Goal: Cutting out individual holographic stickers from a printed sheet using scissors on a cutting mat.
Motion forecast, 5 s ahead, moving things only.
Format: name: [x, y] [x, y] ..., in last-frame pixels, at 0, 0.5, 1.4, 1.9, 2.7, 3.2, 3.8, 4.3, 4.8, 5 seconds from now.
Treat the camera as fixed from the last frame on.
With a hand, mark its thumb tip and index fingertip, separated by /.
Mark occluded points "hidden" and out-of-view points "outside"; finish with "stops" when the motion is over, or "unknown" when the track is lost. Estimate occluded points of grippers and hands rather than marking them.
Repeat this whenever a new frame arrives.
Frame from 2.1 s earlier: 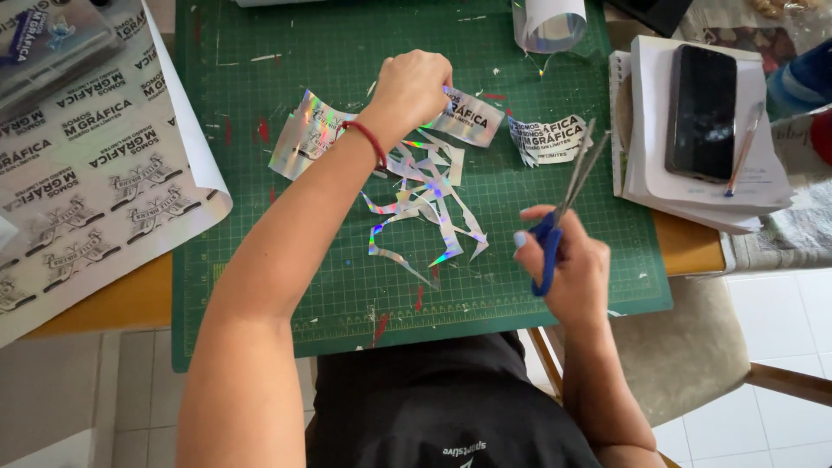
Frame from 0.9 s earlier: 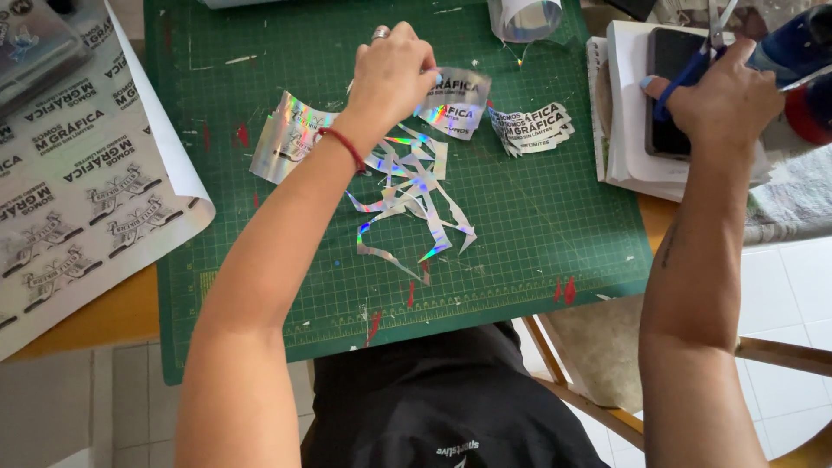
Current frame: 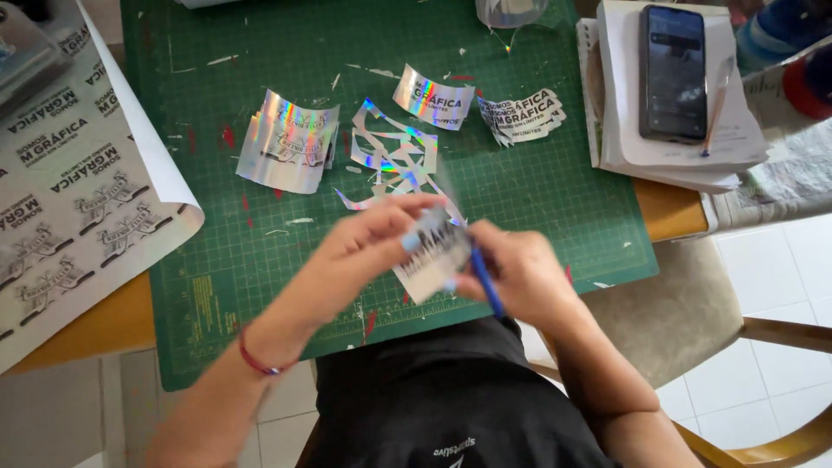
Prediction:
blue-handled scissors: [472, 252] [452, 254] [486, 223] [692, 57] [695, 54] [691, 72] [694, 52] [568, 171] [428, 271] [429, 271]
holographic M Gráfica sticker: [432, 257] [409, 253] [421, 255] [424, 260] [421, 262] [422, 265] [405, 234] [373, 210] [367, 218] [368, 227]
black smartphone: [673, 74] [673, 74] [673, 74] [673, 74] [675, 53] [678, 56] [683, 64] [643, 79] stops
left hand: [416, 244]/[424, 253] [396, 245]/[401, 256] [409, 261]/[410, 281] [406, 263]/[409, 287] [404, 265]/[401, 290] [406, 267]/[404, 291] [384, 247]/[398, 262] [358, 228]/[370, 264] [383, 243]/[386, 261] [396, 251]/[396, 282]
right hand: [450, 285]/[467, 257] [435, 301]/[442, 275] [445, 249]/[449, 244] [644, 69]/[742, 26] [628, 49]/outside [628, 55]/[723, 29] [648, 63]/[733, 27] [540, 204]/[532, 179] [411, 324]/[413, 288] [411, 331]/[413, 293]

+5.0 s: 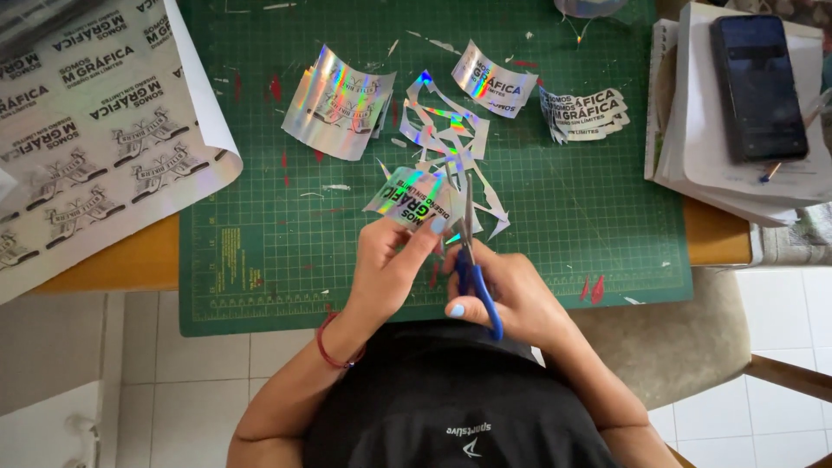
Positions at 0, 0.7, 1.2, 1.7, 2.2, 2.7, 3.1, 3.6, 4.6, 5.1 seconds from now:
blue-handled scissors: [469, 257] [464, 265] [464, 265] [469, 269] [470, 267] [473, 266] [473, 265] [475, 259] [463, 268] [460, 272]
holographic M Gráfica sticker: [419, 202] [427, 213] [426, 213] [431, 218] [432, 217] [436, 219] [435, 216] [439, 207] [465, 191] [459, 198]
left hand: [444, 231]/[438, 263] [443, 231]/[439, 257] [451, 233]/[450, 256] [455, 238]/[449, 262] [454, 239]/[453, 259] [468, 241]/[458, 273] [467, 241]/[448, 276] [463, 236]/[449, 266] [425, 206]/[426, 225] [424, 208]/[416, 237]
right hand: [444, 315]/[447, 277] [445, 328]/[440, 292] [441, 321]/[443, 293] [445, 326]/[443, 298] [444, 319]/[445, 295] [445, 317]/[448, 296] [446, 312]/[450, 296] [447, 303]/[452, 292] [441, 320]/[440, 293] [440, 327]/[435, 296]

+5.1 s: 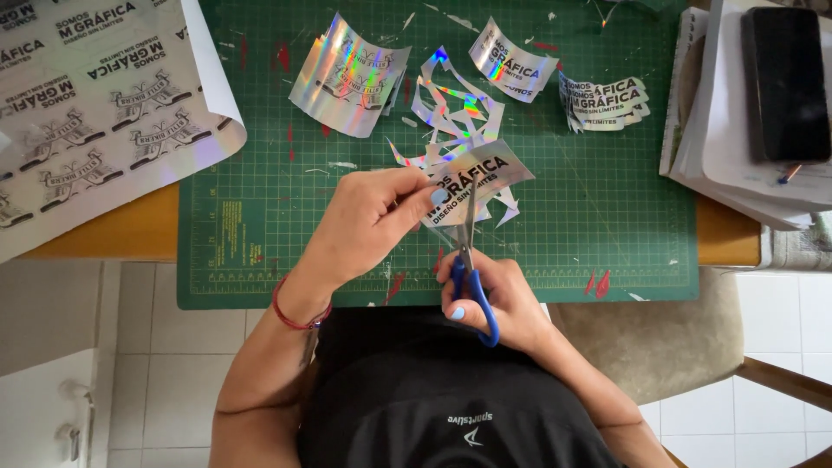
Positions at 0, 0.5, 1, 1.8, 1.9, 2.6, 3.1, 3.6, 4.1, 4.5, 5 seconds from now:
blue-handled scissors: [468, 259] [469, 258] [466, 258] [464, 259] [464, 259] [462, 264] [462, 262] [477, 253] [488, 250] stops
left hand: [436, 190]/[426, 220] [437, 187]/[426, 218] [438, 189]/[424, 221] [442, 189]/[426, 216] [442, 191]/[424, 215] [447, 187]/[420, 208] [448, 188]/[421, 209] [454, 196]/[430, 231] [458, 212]/[434, 248] [459, 210]/[441, 246] [461, 213]/[450, 246]
right hand: [445, 313]/[440, 282] [447, 311]/[438, 281] [444, 314]/[436, 280] [443, 318]/[440, 284] [443, 319]/[440, 285] [443, 322]/[443, 291] [443, 320]/[441, 290] [464, 315]/[443, 278] [478, 313]/[449, 275] [490, 316]/[456, 278] [470, 309]/[456, 277]

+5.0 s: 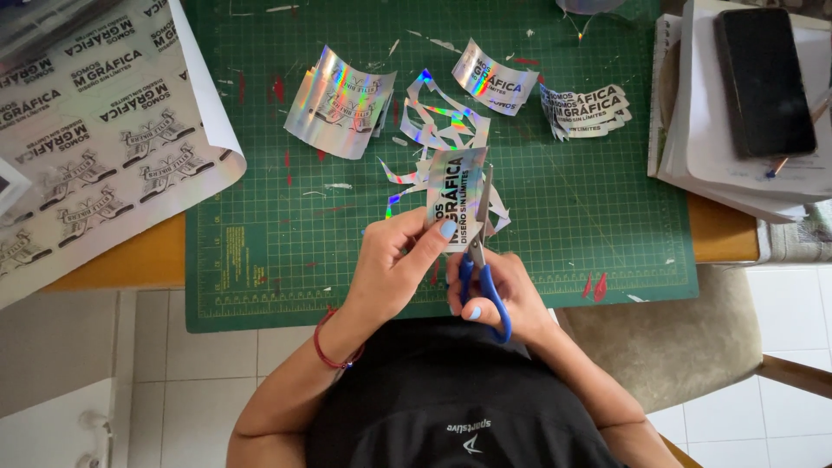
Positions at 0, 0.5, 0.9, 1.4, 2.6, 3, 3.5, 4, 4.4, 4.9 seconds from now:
blue-handled scissors: [478, 254] [476, 262] [465, 269] [465, 268] [468, 269] [468, 269] [468, 268] [472, 267] stops
holographic M Gráfica sticker: [455, 200] [449, 210] [433, 223] [433, 223] [439, 229] [438, 232] [440, 231] [443, 237] stops
left hand: [447, 225]/[439, 258] [448, 230]/[438, 250] [423, 210]/[409, 244] [423, 207]/[407, 245] [427, 217]/[412, 251] [429, 218]/[414, 253] [430, 217]/[423, 250] [438, 222]/[425, 257] [437, 223]/[427, 255] [445, 226]/[431, 259]
right hand: [461, 317]/[449, 288] [458, 321]/[452, 295] [448, 334]/[445, 306] [446, 331]/[447, 305] [445, 327]/[448, 303] [445, 325]/[449, 303] [446, 319]/[451, 305] [447, 320]/[454, 301] [447, 315]/[455, 303] [448, 306]/[460, 294]

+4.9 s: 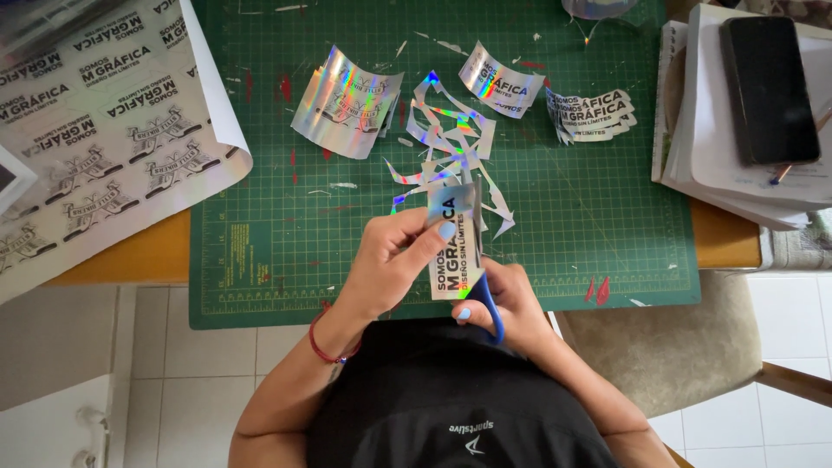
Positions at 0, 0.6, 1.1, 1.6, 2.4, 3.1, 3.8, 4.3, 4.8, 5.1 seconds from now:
blue-handled scissors: [480, 266] [482, 267] [476, 264] [469, 269] [473, 267] [457, 280] [457, 279] [475, 271] [493, 264] [492, 263]
holographic M Gráfica sticker: [452, 242] [455, 246] [439, 242] [429, 239] [437, 246] [405, 247] [406, 242] [433, 254] [466, 259] [466, 259]
left hand: [451, 226]/[437, 260] [456, 231]/[447, 265] [440, 228]/[431, 256] [428, 217]/[418, 249] [431, 225]/[424, 254] [414, 229]/[388, 252] [415, 224]/[387, 249] [434, 231]/[422, 261] [469, 245]/[447, 280] [467, 243]/[448, 278]
right hand: [452, 307]/[464, 295] [451, 309]/[458, 292] [453, 307]/[459, 292] [448, 322]/[444, 298] [453, 323]/[444, 295] [446, 339]/[440, 309] [447, 338]/[444, 312] [468, 336]/[443, 302] [473, 320]/[464, 290] [471, 320]/[462, 290]

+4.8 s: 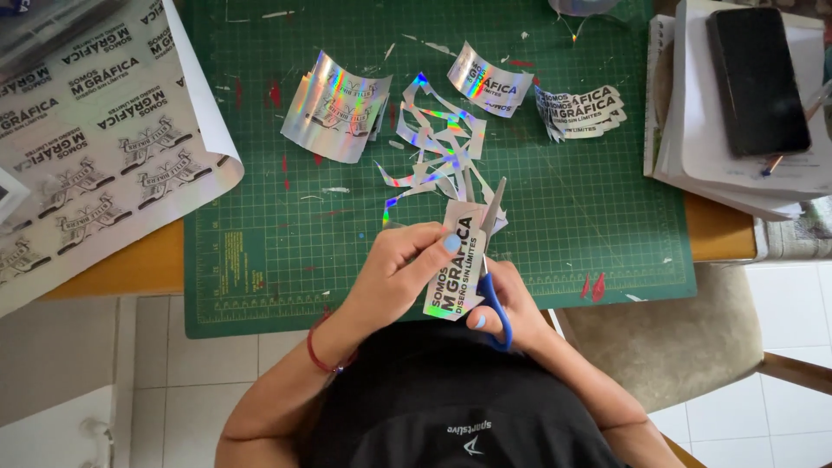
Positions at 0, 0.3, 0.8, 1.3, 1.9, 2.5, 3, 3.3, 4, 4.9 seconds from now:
blue-handled scissors: [485, 264] [484, 263] [478, 261] [484, 259] [485, 256] [482, 255] [474, 255] [480, 248] [459, 267] [466, 270]
holographic M Gráfica sticker: [456, 260] [457, 261] [443, 255] [458, 256] [458, 256] [452, 255] [429, 245] [445, 237] [422, 275] [437, 282]
left hand: [459, 247]/[439, 282] [457, 244]/[440, 280] [458, 237]/[466, 263] [452, 240]/[467, 255] [459, 238]/[461, 271] [452, 237]/[443, 275] [423, 229]/[433, 252] [449, 293]/[458, 220] [434, 225]/[439, 243] [450, 229]/[449, 249]
right hand: [466, 321]/[458, 291] [464, 321]/[456, 291] [456, 317]/[449, 298] [451, 294]/[461, 287] [451, 293]/[458, 289] [450, 294]/[460, 297] [447, 286]/[455, 297] [449, 276]/[459, 290] [439, 305]/[451, 301] [442, 313]/[454, 298]

